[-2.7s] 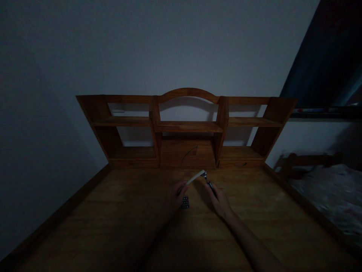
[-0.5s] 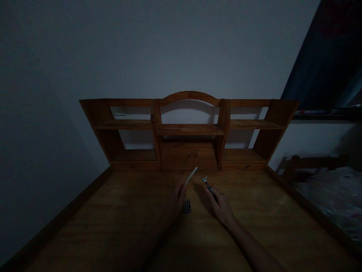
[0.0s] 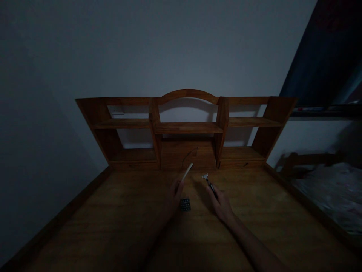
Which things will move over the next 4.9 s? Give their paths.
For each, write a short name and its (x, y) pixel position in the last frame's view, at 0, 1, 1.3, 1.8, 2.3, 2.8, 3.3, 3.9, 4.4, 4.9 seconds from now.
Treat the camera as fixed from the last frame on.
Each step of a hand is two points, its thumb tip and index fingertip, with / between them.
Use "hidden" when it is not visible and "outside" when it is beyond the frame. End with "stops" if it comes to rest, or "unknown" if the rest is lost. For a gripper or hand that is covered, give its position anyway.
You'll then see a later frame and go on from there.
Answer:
white toothbrush with dark bristles: (184, 177) (190, 180) (191, 180) (190, 180) (192, 182) (191, 181) (191, 182) (192, 187) (191, 182) (192, 182)
left hand: (183, 183)/(185, 184) (187, 187)/(189, 186) (187, 188)/(189, 186) (186, 188)/(188, 185) (188, 189)/(190, 186) stops

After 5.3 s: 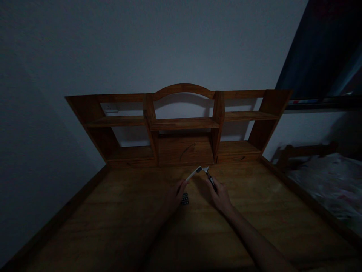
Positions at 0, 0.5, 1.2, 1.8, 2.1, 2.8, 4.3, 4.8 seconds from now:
silver and black razor: (212, 181) (209, 181) (209, 181) (211, 179) (209, 182) (210, 178) (208, 185) (207, 188)
right hand: (207, 183)/(206, 182) (205, 184)/(204, 182) (206, 183)/(204, 182) (208, 182)/(206, 179) (206, 184)/(204, 184) (210, 178)/(205, 180) (206, 177)/(207, 188) (206, 178)/(204, 190)

